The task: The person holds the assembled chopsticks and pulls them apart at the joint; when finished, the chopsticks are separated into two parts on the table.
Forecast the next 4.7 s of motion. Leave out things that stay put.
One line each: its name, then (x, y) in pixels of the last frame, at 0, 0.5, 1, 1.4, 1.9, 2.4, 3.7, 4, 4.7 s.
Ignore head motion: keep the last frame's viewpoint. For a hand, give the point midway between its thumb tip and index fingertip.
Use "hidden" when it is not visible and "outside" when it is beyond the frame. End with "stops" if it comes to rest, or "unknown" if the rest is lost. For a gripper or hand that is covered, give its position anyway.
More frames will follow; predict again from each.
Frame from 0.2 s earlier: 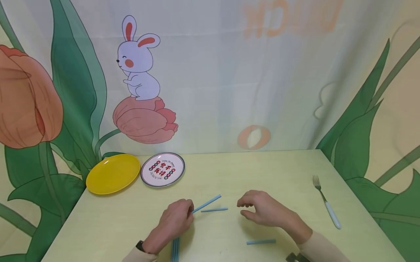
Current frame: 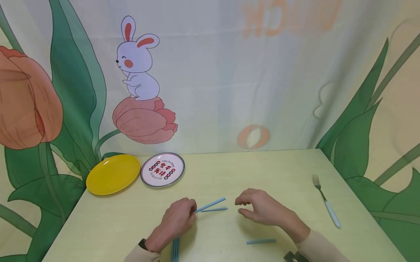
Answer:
blue chopstick tip half: (196, 212) (202, 211) (207, 212) (210, 211) (212, 210) (213, 210) (214, 204) (192, 194) (203, 197)
blue chopstick handle half: (214, 203) (221, 206) (227, 209) (229, 209) (229, 208) (230, 209) (230, 202) (255, 191) (254, 200)
left hand: (195, 206) (202, 205) (208, 205) (210, 205) (212, 204) (213, 203) (215, 197) (194, 191) (205, 192)
right hand: (236, 203) (230, 201) (227, 201) (225, 202) (223, 203) (224, 205) (229, 196) (248, 187) (248, 195)

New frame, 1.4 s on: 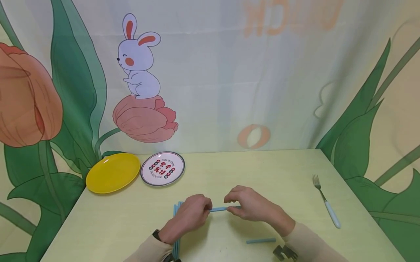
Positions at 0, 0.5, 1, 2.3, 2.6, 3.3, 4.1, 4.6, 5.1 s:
blue chopstick tip half: (210, 210) (212, 209) (214, 209) (214, 203) (192, 193) (203, 196) (210, 201) stops
blue chopstick handle half: (230, 208) (229, 208) (230, 208) (231, 202) (256, 191) (254, 199) (255, 208) (256, 214) (259, 220)
left hand: (210, 204) (212, 203) (214, 203) (215, 197) (195, 190) (205, 191) (210, 196) stops
right hand: (225, 201) (224, 203) (225, 204) (229, 195) (248, 186) (248, 194) (249, 202) (251, 208) (253, 213)

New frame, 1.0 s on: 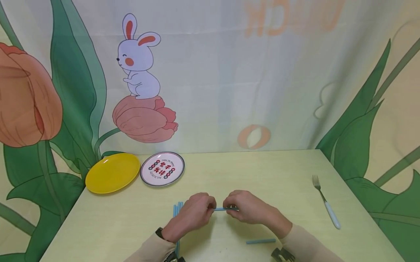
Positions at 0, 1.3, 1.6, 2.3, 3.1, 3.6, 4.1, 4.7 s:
blue chopstick tip half: (213, 210) (214, 204) (192, 194) (203, 197) (209, 202) (211, 203) (212, 202) (215, 203)
blue chopstick handle half: (230, 209) (230, 202) (255, 191) (254, 200) (255, 208) (256, 215) (258, 221) (258, 225)
left hand: (213, 203) (215, 197) (194, 190) (205, 192) (210, 196) (210, 197) (211, 197) (214, 197)
right hand: (224, 205) (229, 196) (248, 187) (248, 195) (249, 203) (250, 209) (252, 214) (253, 219)

